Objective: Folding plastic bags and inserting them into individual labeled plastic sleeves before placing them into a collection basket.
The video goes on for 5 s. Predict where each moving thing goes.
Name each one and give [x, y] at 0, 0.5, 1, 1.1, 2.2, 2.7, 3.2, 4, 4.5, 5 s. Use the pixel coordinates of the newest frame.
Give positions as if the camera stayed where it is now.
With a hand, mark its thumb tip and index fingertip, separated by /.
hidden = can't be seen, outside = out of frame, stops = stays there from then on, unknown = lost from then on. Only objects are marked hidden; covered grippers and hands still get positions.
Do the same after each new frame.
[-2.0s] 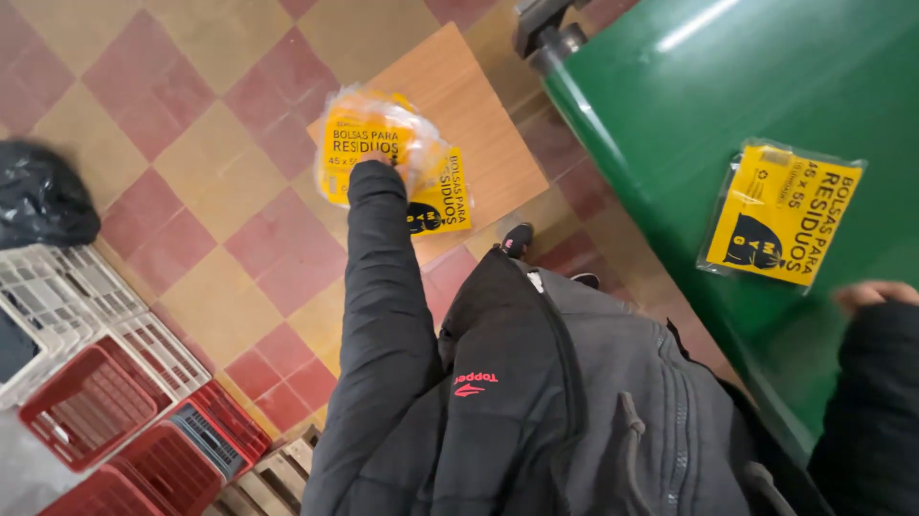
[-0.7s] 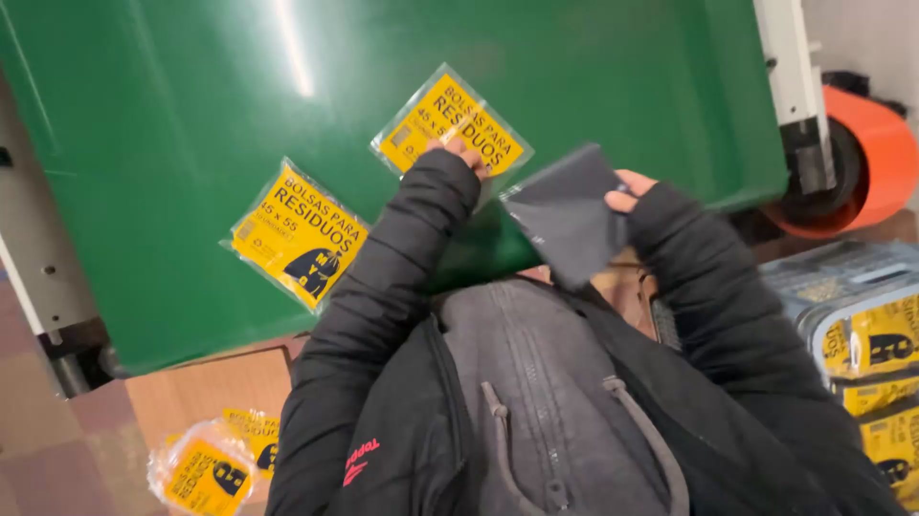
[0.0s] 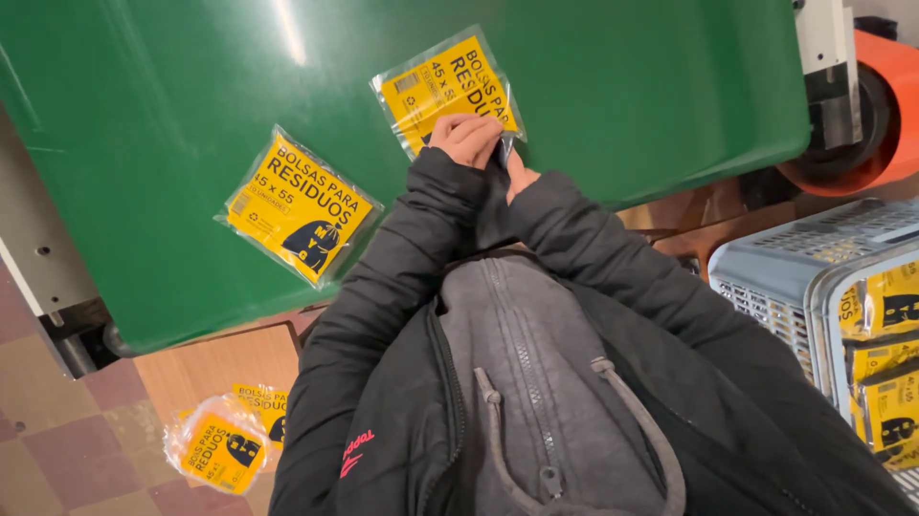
yellow labeled pack of bags: [300, 208] [300, 208] [300, 208] [300, 208] hidden hidden hidden [546, 335] [717, 424] [804, 469]
yellow labeled plastic sleeve: [448, 97] [445, 106] [486, 172] [486, 181] [283, 192] [275, 199] [261, 199] [499, 328] outside [832, 463]
black plastic bag: [497, 193] [495, 189] [507, 225] hidden hidden hidden hidden hidden hidden hidden
left hand: [495, 143]/[498, 126] [465, 168]/[468, 152] [458, 251]/[458, 245] [466, 258]/[466, 252] [322, 235]/[291, 192] [324, 245]/[297, 202] [315, 244]/[281, 204] [492, 330]/[517, 285] outside [860, 449]/[845, 432]
right hand: [510, 182]/[512, 143] [518, 142]/[525, 138] [554, 202]/[557, 199] [554, 209]/[556, 204] [382, 174]/[383, 185] [357, 209]/[373, 193] [354, 209]/[357, 195] [552, 405]/[563, 360] outside [880, 483]/[882, 480]

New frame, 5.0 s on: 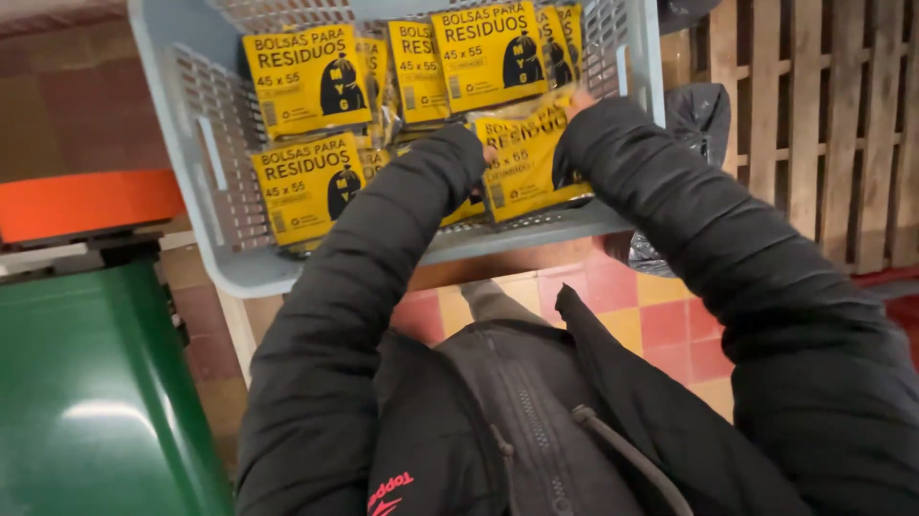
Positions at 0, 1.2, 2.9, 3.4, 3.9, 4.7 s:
yellow labeled plastic sleeve: [528, 158] [450, 166] hidden hidden hidden hidden
left hand: [497, 145]/[491, 141] [320, 447]/[317, 436] outside outside [226, 511]/outside [219, 514]/outside
right hand: [564, 100]/[567, 89] [551, 133]/[553, 143] unknown

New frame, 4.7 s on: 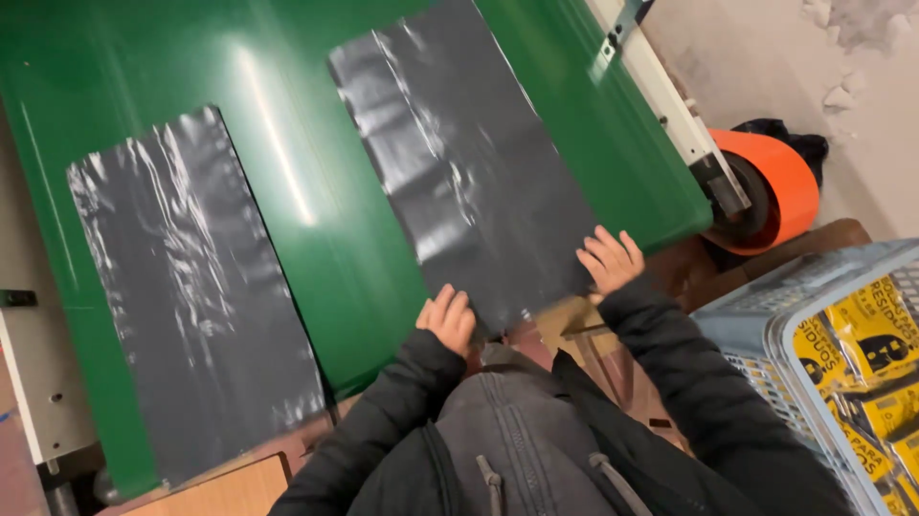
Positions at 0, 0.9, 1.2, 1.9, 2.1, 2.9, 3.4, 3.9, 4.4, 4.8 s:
black plastic bag: [467, 165] [454, 159] [455, 161] [465, 188] [486, 187] [519, 185] [493, 186] [498, 201] stops
black plastic bag: [197, 294] [197, 294] [197, 294] [197, 294] [197, 294] [197, 294] [197, 294] [198, 330] [226, 327] [252, 280]
left hand: [477, 341]/[466, 310] [374, 169]/[364, 179] [434, 166]/[415, 153] [423, 249]/[386, 217] [450, 265]/[444, 263] [480, 193]/[469, 202] [428, 282]/[399, 261] [221, 457]/[206, 435] [148, 424]/[142, 417] [121, 265]/[115, 263]
right hand: [589, 289]/[584, 255] [468, 98]/[463, 69] [464, 98]/[466, 90] [528, 192]/[520, 186] [504, 246]/[491, 223] [531, 196]/[541, 189] [469, 225]/[456, 178] [292, 421]/[252, 425] [287, 345]/[265, 319] [228, 205]/[224, 179]

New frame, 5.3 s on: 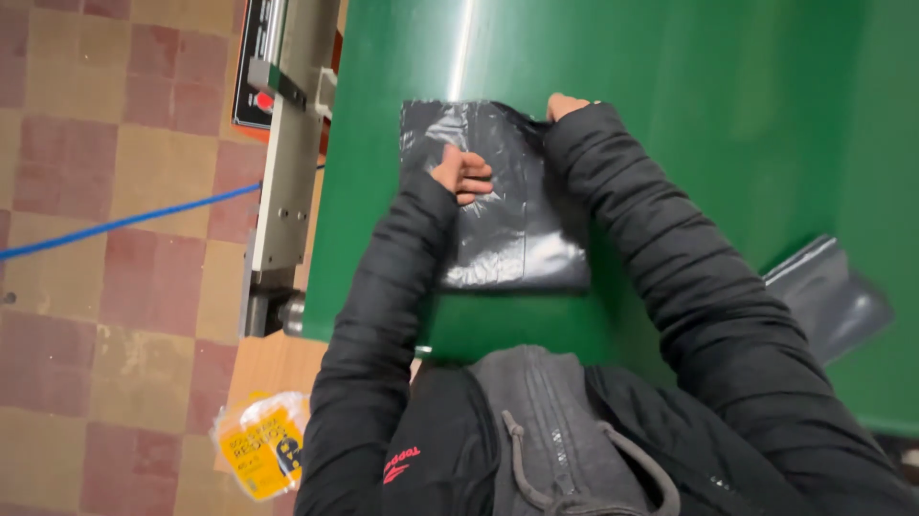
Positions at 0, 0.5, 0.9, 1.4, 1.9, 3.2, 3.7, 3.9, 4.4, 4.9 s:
black plastic bag: [495, 198] [488, 259] [495, 250] [530, 257] [547, 259] [603, 272] [674, 376] [637, 357] [603, 322] [571, 327]
yellow labeled plastic sleeve: [264, 447] [264, 447] [264, 447] [264, 447] [264, 447] [269, 452] [525, 242] [517, 237] [524, 234] [529, 240]
left hand: [449, 149]/[467, 158] [392, 247]/[390, 214] [419, 300]/[424, 287] [488, 220]/[501, 255] [512, 228]/[494, 220] [286, 418]/[287, 412] [568, 304]/[554, 283] [564, 294]/[552, 279] [573, 284]/[562, 270] [579, 291]/[582, 282]
right hand: [547, 140]/[557, 125] [549, 291]/[541, 286] [536, 288]/[538, 273] [547, 301]/[537, 279] [572, 265]/[576, 246] [627, 255]/[627, 236] [707, 348]/[678, 320] [678, 332]/[652, 306] [638, 307]/[649, 290] [581, 293]/[589, 278]

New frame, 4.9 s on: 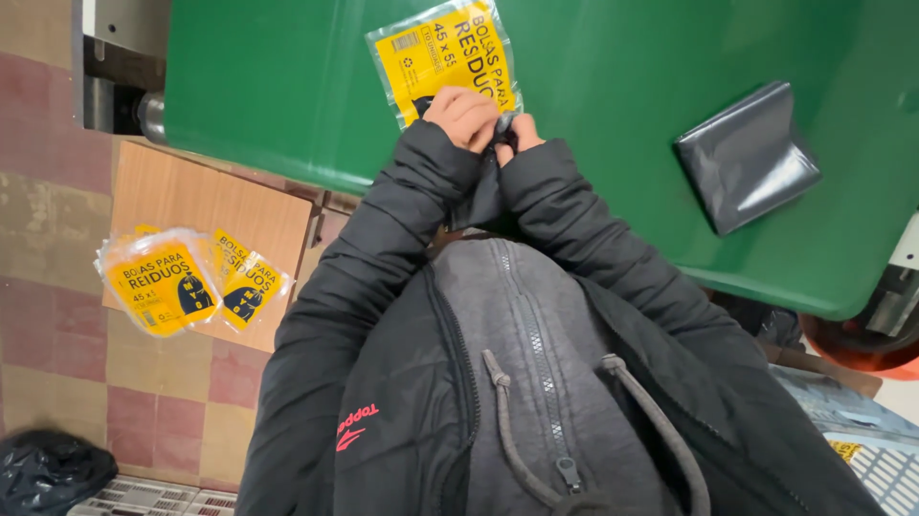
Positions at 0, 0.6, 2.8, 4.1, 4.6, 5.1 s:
black plastic bag: [747, 158] [747, 158] [747, 158] [797, 186] [668, 201] [592, 194]
yellow labeled plastic sleeve: [161, 284] [161, 284] [129, 288] [645, 73] [653, 75] [660, 70]
left hand: [487, 125]/[490, 111] [436, 149]/[425, 145] [120, 272]/[132, 274] [619, 145]/[616, 127] [629, 122]/[626, 117] [646, 133]/[651, 122]
right hand: [501, 145]/[512, 128] [513, 100]/[510, 104] [657, 106]/[681, 50] [738, 211]/[748, 177] [699, 225]/[710, 192] [619, 195]/[635, 155]

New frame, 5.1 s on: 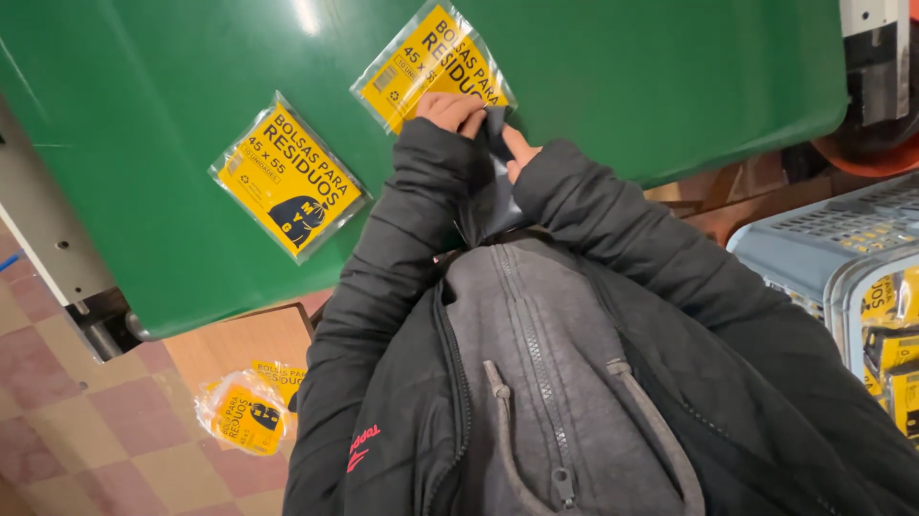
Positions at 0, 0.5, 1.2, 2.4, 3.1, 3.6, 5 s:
yellow labeled plastic sleeve: [287, 178] [287, 178] [287, 178] hidden hidden [386, 260] [818, 386]
yellow labeled plastic sleeve: [434, 75] [432, 80] [462, 98] [276, 170] [277, 169] [325, 249] [852, 383]
left hand: [481, 115]/[478, 104] [445, 168]/[421, 139] [439, 180]/[435, 185] [297, 216]/[270, 177] [300, 212]/[271, 173] [285, 242]/[268, 163] [869, 355]/[861, 327]
right hand: [512, 167]/[506, 122] [517, 98]/[510, 83] [541, 113]/[543, 120] [379, 169]/[386, 160] [361, 170]/[375, 158] [253, 295]/[236, 280] [895, 421]/[891, 416]

